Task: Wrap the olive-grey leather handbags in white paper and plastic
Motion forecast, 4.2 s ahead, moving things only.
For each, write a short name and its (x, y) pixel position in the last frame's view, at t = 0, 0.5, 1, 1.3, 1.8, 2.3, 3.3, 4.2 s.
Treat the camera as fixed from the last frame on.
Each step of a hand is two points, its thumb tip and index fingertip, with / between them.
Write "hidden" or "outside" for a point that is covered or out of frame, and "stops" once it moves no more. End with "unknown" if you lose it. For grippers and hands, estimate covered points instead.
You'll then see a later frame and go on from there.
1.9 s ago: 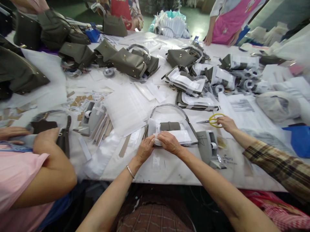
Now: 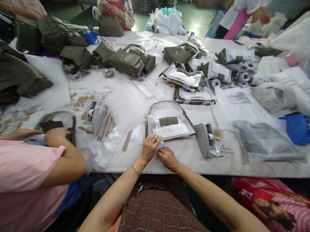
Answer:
piece of clear tape: (157, 153) (159, 153) (159, 138) (161, 136) (162, 151) (157, 133) (158, 132) hidden
left hand: (157, 143)/(162, 138) (156, 139)/(161, 136) (155, 142)/(161, 138) (155, 135)/(159, 137) (161, 142)/(159, 140) (157, 144)/(161, 143) (161, 141)/(162, 134) (159, 141)/(163, 133)
right hand: (158, 155)/(158, 157) (160, 159)/(161, 162) (162, 139)/(162, 141) (163, 134)/(164, 135) (166, 157)/(165, 158) (159, 133)/(160, 135) (159, 130)/(161, 131) (220, 144)/(218, 146)

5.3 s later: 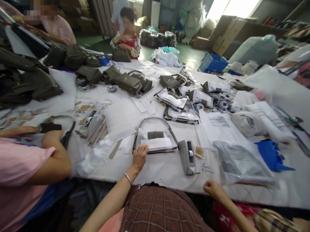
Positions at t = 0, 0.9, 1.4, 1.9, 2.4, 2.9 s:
olive-grey handbag in white wrapping: (155, 140) (155, 142) (155, 142) (158, 150) (158, 150) (159, 155)
left hand: (144, 151)/(149, 145) (145, 151)/(149, 146) (144, 152)/(149, 146) (144, 158)/(149, 153) (153, 141)/(151, 134) (154, 147)/(150, 140)
right hand: (204, 185)/(205, 187) (146, 145)/(144, 143) (146, 137)/(145, 131) (149, 141)/(149, 140) (162, 149)/(161, 141) (163, 155)/(161, 145)

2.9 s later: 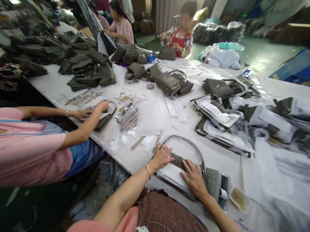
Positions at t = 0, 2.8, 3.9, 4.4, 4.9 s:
olive-grey handbag in white wrapping: (177, 169) (169, 157) hidden (172, 173) (172, 173)
brown hang tag with string: hidden hidden (138, 90) (129, 76) (142, 119)

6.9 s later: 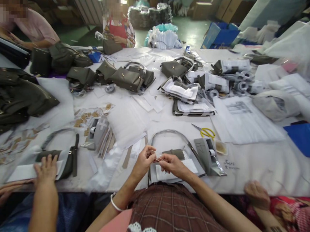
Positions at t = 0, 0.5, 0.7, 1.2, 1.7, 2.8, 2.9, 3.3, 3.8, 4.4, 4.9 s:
brown hang tag with string: (158, 158) (157, 151) (156, 149) (156, 145) (157, 147) (155, 152) (156, 151) (153, 148) (154, 143) stops
left hand: (158, 155)/(155, 151) (149, 141)/(150, 144) (151, 142)/(151, 147) (152, 142)/(154, 140) (153, 144)/(156, 142) (147, 144)/(146, 146) (146, 145)/(145, 146) (146, 143)/(143, 144) (146, 142)/(142, 144) (147, 142)/(144, 141) (148, 144)/(146, 141)
right hand: (158, 162)/(158, 164) (161, 146)/(162, 148) (160, 145)/(162, 149) (157, 146)/(156, 148) (155, 149)/(156, 149) (152, 150)/(154, 148) (153, 148)/(154, 147) (156, 153)/(151, 145) (153, 146)/(154, 146) (151, 146)/(153, 143) (150, 145)/(153, 148)

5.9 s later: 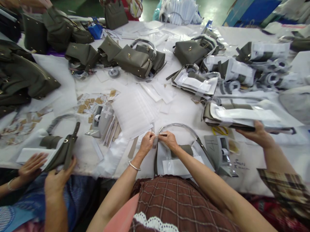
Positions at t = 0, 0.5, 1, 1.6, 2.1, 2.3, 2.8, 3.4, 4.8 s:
brown hang tag with string: (162, 135) (162, 136) (156, 137) (157, 136) (157, 136) (155, 137) (156, 137) (156, 139) (150, 142)
left hand: (155, 137)/(155, 138) (153, 132)/(151, 134) (154, 132)/(152, 130) (154, 144)/(159, 139) (155, 138)/(154, 138) (155, 139)/(153, 142) (155, 139)/(153, 143) (152, 141)/(150, 144) (145, 143)/(144, 145)
right hand: (159, 136)/(159, 139) (159, 137)/(161, 136) (155, 138)/(154, 140) (157, 138)/(153, 135) (157, 137)/(155, 136) (156, 137)/(155, 135) (158, 137)/(155, 136) (163, 138)/(162, 137) (160, 140)/(157, 139)

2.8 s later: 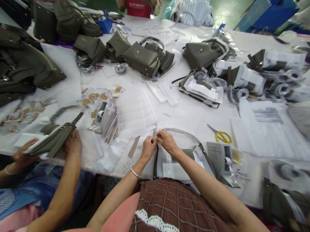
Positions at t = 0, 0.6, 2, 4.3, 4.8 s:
brown hang tag with string: (157, 139) (157, 140) (152, 142) hidden hidden
left hand: (157, 140)/(154, 144) (154, 142)/(152, 145) (146, 144)/(145, 146) (131, 82)/(128, 75) (125, 75)/(122, 69)
right hand: (160, 138)/(157, 137) (165, 140)/(163, 139) (162, 142)/(159, 140) unknown

